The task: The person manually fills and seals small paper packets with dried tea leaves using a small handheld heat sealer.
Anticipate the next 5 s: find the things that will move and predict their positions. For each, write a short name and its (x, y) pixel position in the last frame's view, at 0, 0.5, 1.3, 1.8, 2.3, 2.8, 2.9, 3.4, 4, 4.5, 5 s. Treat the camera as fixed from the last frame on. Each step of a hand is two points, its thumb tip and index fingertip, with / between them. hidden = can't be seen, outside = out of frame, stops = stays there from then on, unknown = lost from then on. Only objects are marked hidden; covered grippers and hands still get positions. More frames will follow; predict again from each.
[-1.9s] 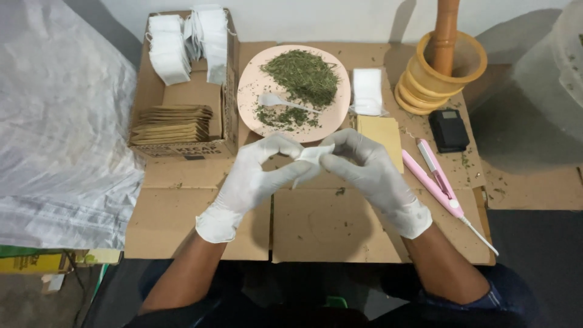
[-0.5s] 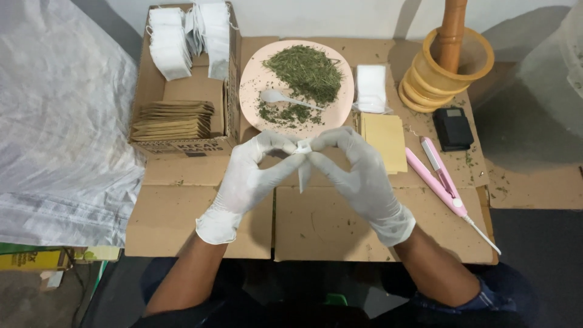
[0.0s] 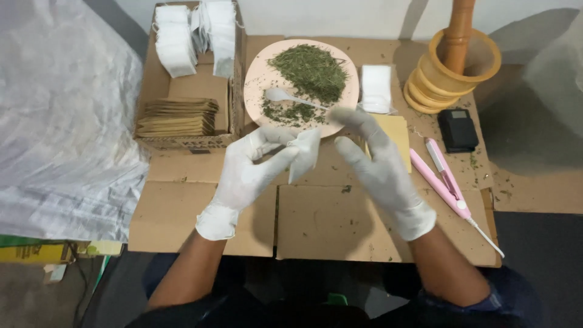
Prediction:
white tea bag with string: (305, 152) (321, 151) (312, 163) (317, 165) (334, 153) (318, 169) (318, 171) (315, 168) (318, 168) (336, 181) (341, 194)
pink handheld heat sealer: (442, 181) (442, 181) (442, 181) (442, 181) (442, 181) (442, 181) (442, 181) (442, 181) (438, 174) (421, 195) (380, 196)
left hand: (302, 149)/(301, 142) (296, 144)/(299, 139) (304, 168)/(301, 158) (281, 151)/(295, 130) (307, 174)/(292, 174) (312, 183)/(301, 143) (314, 184)/(301, 141) (307, 185)/(295, 132) (311, 183)/(301, 134) (327, 193)/(324, 148) (338, 200)/(342, 161)
right hand: (331, 140)/(330, 117) (317, 149)/(318, 145) (316, 164)/(324, 153) (320, 165)/(327, 154) (337, 150)/(346, 143) (322, 164)/(330, 157) (323, 165)/(331, 158) (421, 158)/(435, 145) (424, 176)/(427, 162) (422, 212)/(401, 172) (382, 212)/(370, 182)

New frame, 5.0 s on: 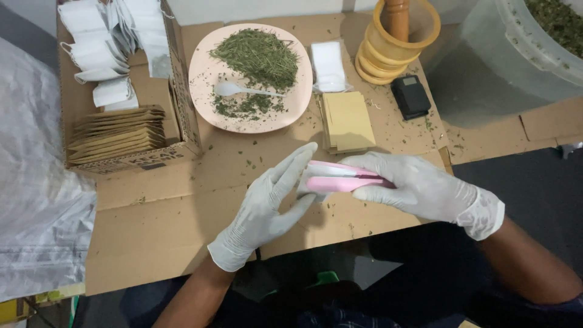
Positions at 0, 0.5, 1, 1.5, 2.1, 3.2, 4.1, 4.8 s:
pink handheld heat sealer: (353, 179) (349, 176) (344, 179) (342, 184) (345, 187) (337, 183) stops
left hand: (313, 190)/(310, 152) (315, 190)/(310, 151) (316, 199)/(308, 150) (315, 198)/(308, 160) (314, 197)/(314, 164) (305, 190)/(308, 168) stops
right hand: (357, 194)/(340, 165) (352, 188)/(335, 162) (352, 191)/(336, 164) (344, 192)/(329, 171) (343, 196)/(327, 171) (338, 189)/(321, 163) (334, 190)/(326, 166) (335, 186)/(325, 165)

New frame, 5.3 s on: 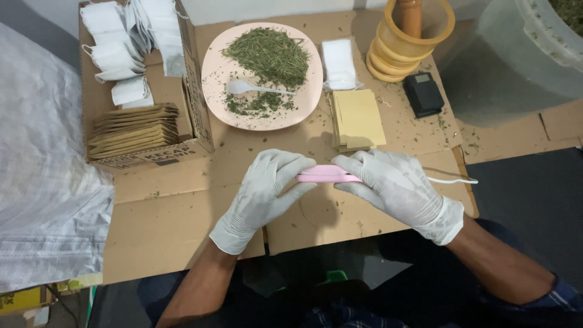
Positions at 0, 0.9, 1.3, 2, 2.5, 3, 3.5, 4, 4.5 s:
white tea bag with string: hidden hidden hidden (321, 174) (318, 174) (311, 160) (305, 156) (301, 152) (297, 151)
pink handheld heat sealer: (341, 174) (348, 171) (342, 175) (351, 167) (337, 164) (358, 153) (419, 130) (414, 135) (406, 148)
left hand: (313, 182)/(316, 160) (313, 183)/(316, 155) (315, 186)/(307, 137) (315, 174)/(316, 162) (309, 170)/(311, 171) (302, 163)/(306, 163) (295, 158)/(299, 159) (294, 153)/(297, 155) (291, 154)/(295, 154)
right hand: (340, 182)/(328, 157) (342, 183)/(329, 156) (343, 187)/(328, 158) (344, 179)/(333, 163) (342, 179)/(329, 164) (355, 166)/(346, 137) (403, 143)/(425, 123) (397, 144)/(417, 124) (364, 155)/(364, 131)

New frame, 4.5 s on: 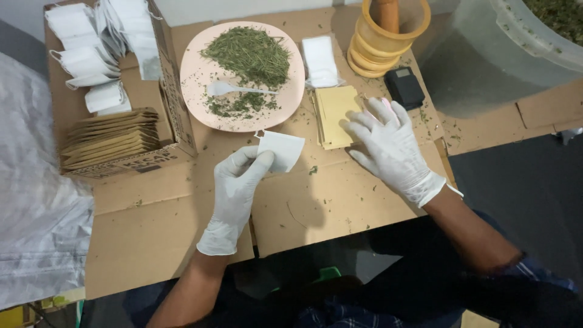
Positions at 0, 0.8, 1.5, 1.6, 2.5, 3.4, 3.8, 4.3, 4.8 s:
white tea bag with string: (280, 151) (291, 166) (297, 171) (298, 170) (291, 172) (290, 169) (299, 160) (300, 156) (295, 153)
brown kraft paper pouch: (341, 115) (352, 99) (297, 174) (299, 174) (294, 153) (285, 148) (281, 144) (287, 174) (279, 159)
left hand: (273, 154)/(278, 153) (287, 171)/(288, 169) (287, 173)/(292, 173) (286, 176)/(290, 174) (284, 175)/(289, 174) (281, 170)/(287, 166) (277, 165)/(284, 160) (279, 183)/(278, 194) (293, 170)/(275, 177)
right hand: (348, 152)/(347, 127) (381, 94)/(375, 87) (309, 144)/(306, 109) (324, 146)/(311, 116) (294, 168)/(284, 128) (305, 163)/(287, 155) (319, 158)/(302, 152) (306, 177)/(300, 165) (293, 173)/(297, 166)

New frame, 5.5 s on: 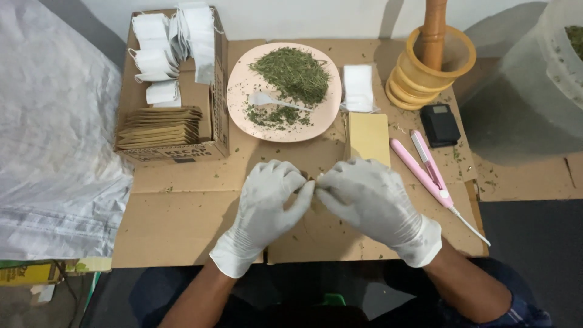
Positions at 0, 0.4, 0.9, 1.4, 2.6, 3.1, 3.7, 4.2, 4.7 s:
white tea bag with string: hidden hidden hidden hidden (362, 172) (354, 163) (332, 157) (329, 164) (323, 164)
brown kraft paper pouch: (312, 181) (320, 176) (322, 196) (325, 193) (317, 186) (317, 182) (308, 172) stops
left hand: (312, 184)/(300, 197) (313, 190)/(304, 202) (336, 229)/(334, 158) (317, 210)/(338, 161) (336, 206)/(317, 155) (340, 209)/(312, 151) (325, 199)/(299, 140) (313, 189)/(301, 144) (311, 186)/(301, 146)
right hand: (319, 199)/(322, 193) (336, 193)/(347, 188) (326, 201)/(326, 198) (339, 199)/(337, 177) (373, 164)/(372, 165) (355, 165)/(356, 154) (337, 168)/(333, 152) (333, 168)/(332, 129) (326, 170)/(325, 160)

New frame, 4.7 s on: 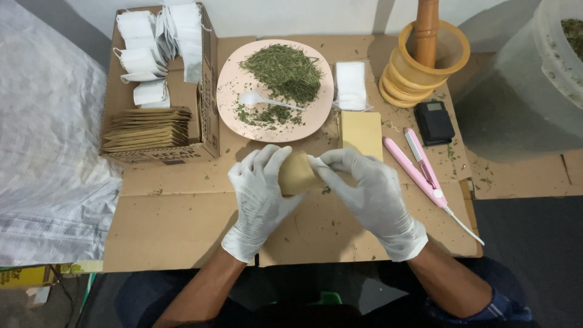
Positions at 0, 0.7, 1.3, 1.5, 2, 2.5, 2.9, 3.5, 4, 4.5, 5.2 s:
brown kraft paper pouch: (297, 173) (294, 175) (301, 181) (300, 182) (306, 181) (306, 169) (308, 190) (299, 161) (315, 173) (316, 190) (300, 215)
left hand: (302, 186)/(289, 147) (297, 181)/(291, 149) (307, 189)/(299, 157) (307, 188)/(298, 159) (311, 191)/(307, 161) (279, 171)/(289, 159) (307, 197)/(310, 180) (294, 180)/(293, 167) (309, 196)/(310, 187) (299, 179)/(304, 176) (296, 184)/(300, 178)
right hand: (315, 172)/(313, 162) (305, 185)/(296, 171) (299, 196)/(292, 187) (292, 198)/(282, 180) (289, 198)/(278, 184) (319, 193)/(302, 167) (321, 218)/(303, 197) (328, 166)/(335, 142) (332, 168)/(340, 167) (326, 171)/(332, 175) (306, 188)/(303, 182)

